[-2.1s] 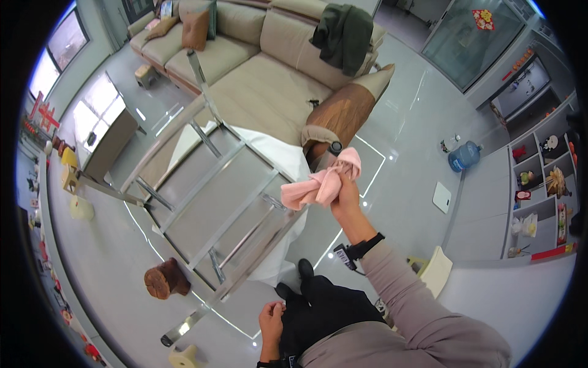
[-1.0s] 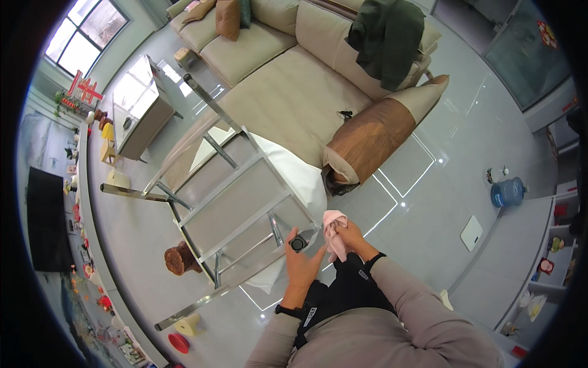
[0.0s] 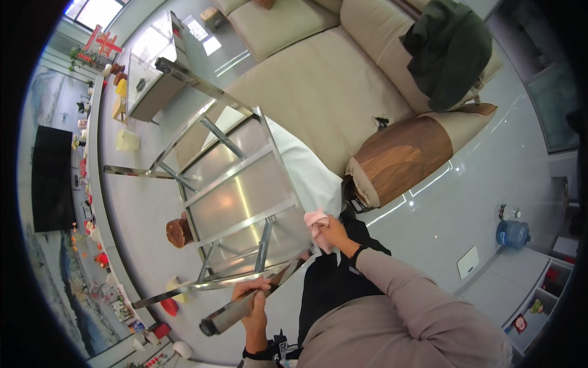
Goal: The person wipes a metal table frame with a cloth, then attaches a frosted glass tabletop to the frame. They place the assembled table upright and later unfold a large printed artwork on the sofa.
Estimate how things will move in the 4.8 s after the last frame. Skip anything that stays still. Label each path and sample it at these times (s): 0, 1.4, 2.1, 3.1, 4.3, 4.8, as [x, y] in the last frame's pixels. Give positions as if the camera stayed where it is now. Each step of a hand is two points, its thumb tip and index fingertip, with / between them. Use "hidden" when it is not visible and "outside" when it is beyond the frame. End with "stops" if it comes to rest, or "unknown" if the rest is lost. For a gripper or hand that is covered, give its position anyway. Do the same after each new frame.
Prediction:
pink cloth: [317, 227] [292, 169] [302, 225] [309, 234] [320, 289] [235, 331]
left hand: [263, 290]/[259, 285] [284, 294]/[282, 291] [290, 295]/[284, 291] [318, 286]/[313, 280] [301, 309]/[295, 298] [223, 336]/[225, 327]
right hand: [321, 226]/[323, 219] [291, 169]/[297, 165] [309, 234]/[309, 224] [307, 234]/[305, 229] [316, 287]/[316, 285] [251, 332]/[236, 319]

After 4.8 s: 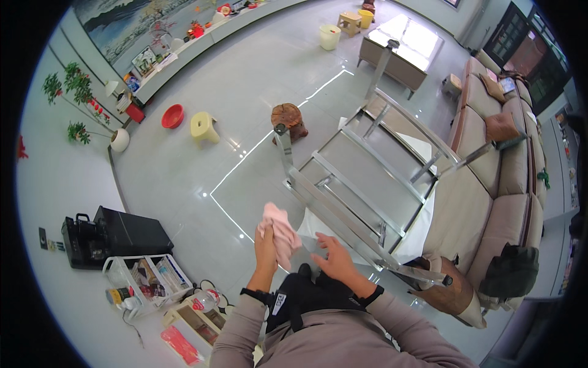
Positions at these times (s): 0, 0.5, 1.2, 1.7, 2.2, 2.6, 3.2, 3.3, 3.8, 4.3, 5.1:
pink cloth: [281, 235] [289, 158] [288, 162] [284, 162] [293, 160] [289, 162] [296, 172] [295, 171] [284, 162] [286, 159] [288, 157]
left hand: [267, 222]/[270, 219] [291, 162]/[288, 155] [286, 167]/[286, 154] [288, 166]/[286, 153] [297, 164]/[289, 147] [292, 163]/[286, 149] [297, 173]/[292, 161] [296, 171]/[291, 159] [291, 162]/[294, 151] stops
right hand: [312, 257]/[317, 235] [303, 180]/[314, 156] [289, 151]/[296, 134] [288, 148]/[293, 133] [291, 147]/[296, 132] [290, 145]/[293, 132] [292, 147]/[296, 133] [294, 147]/[297, 133] stops

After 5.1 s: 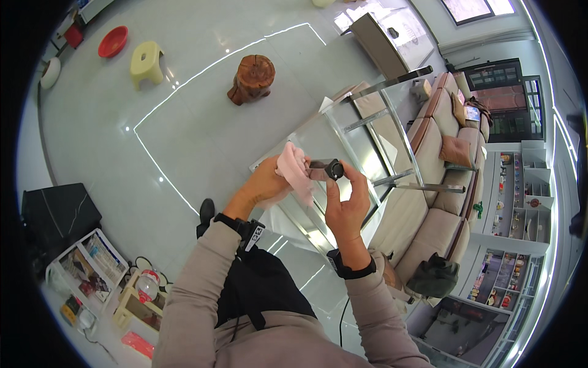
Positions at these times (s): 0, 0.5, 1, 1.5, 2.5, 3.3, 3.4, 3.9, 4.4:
pink cloth: [294, 171] [286, 171] [261, 176] [283, 173] [264, 169] [289, 191] [271, 179] [280, 167] [297, 172]
left hand: [301, 176]/[305, 163] [295, 177]/[299, 163] [270, 183]/[266, 169] [290, 176]/[287, 166] [270, 167]/[272, 166] [286, 187]/[279, 178] [276, 178]/[272, 168] [284, 160]/[287, 167] [306, 170]/[307, 174]
right hand: [331, 178]/[341, 162] [330, 179]/[340, 164] [329, 181]/[342, 164] [332, 176]/[343, 160] [341, 183]/[356, 167] [344, 187]/[365, 171] [345, 188]/[367, 172] [346, 194]/[366, 180] [327, 193]/[340, 177]

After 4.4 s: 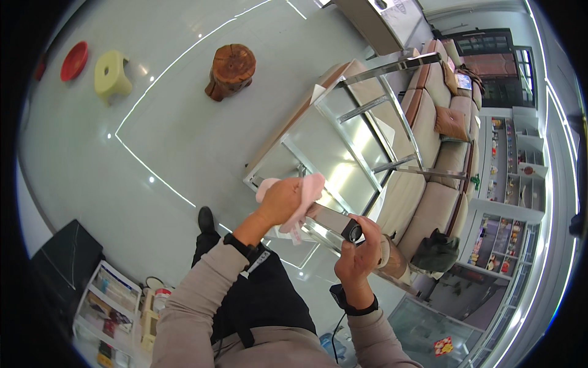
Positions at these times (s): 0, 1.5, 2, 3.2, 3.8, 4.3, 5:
pink cloth: [302, 199] [240, 210] [233, 190] [228, 173] [281, 166] [252, 79] [259, 105]
left hand: [313, 196]/[314, 198] [268, 200]/[273, 195] [268, 200]/[276, 199] [262, 194]/[263, 186] [329, 174]/[328, 173] [302, 76]/[296, 79] [315, 97]/[310, 94]
right hand: [345, 236]/[358, 220] [317, 250]/[330, 229] [324, 242]/[340, 220] [324, 238]/[346, 218] [306, 243]/[332, 218] [307, 229]/[339, 228] [246, 196]/[229, 208]

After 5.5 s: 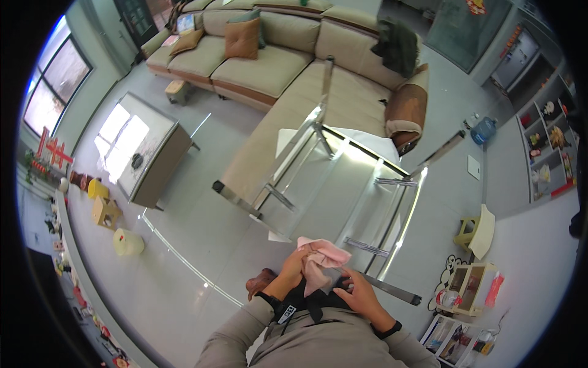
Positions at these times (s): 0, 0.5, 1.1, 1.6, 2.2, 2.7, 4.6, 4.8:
pink cloth: [321, 260] [314, 264] [250, 213] [276, 210] [264, 165] [264, 165] hidden hidden
stainless steel table: [335, 195] [335, 195] [335, 195] [335, 195] [337, 199] [334, 199] [383, 295] [371, 306]
left hand: [307, 251]/[314, 246] [300, 255]/[301, 248] [226, 208]/[220, 197] [225, 216]/[222, 204] [242, 232]/[241, 209] [237, 212]/[239, 206] unknown
right hand: [336, 291]/[343, 268] [320, 257]/[325, 249] [246, 207]/[249, 197] [272, 186]/[271, 183] [318, 260]/[324, 261] [366, 294]/[381, 293] outside outside

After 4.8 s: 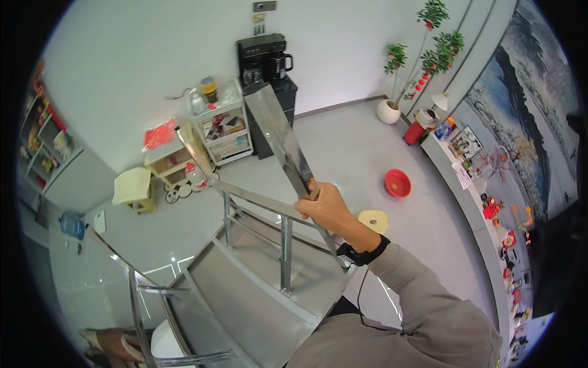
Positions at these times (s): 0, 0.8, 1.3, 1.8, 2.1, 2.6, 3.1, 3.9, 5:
stainless steel table: [253, 308] [301, 259] [337, 226] [360, 188] [370, 162] [384, 151] [387, 138] [401, 117] [403, 130]
left hand: outside [151, 221]/[159, 232] [207, 144]/[216, 160] [270, 100]/[273, 114] [305, 80]/[304, 94] [328, 84]/[324, 89] [336, 74]/[333, 79] [331, 98]/[335, 109] [359, 99]/[356, 100]
right hand: [297, 203]/[304, 206] [424, 190]/[415, 197] [453, 174]/[440, 183] [467, 164]/[457, 174] [478, 156]/[468, 166] [476, 136]/[469, 147] [455, 119]/[458, 125] [458, 79]/[463, 87] [457, 112]/[458, 117]

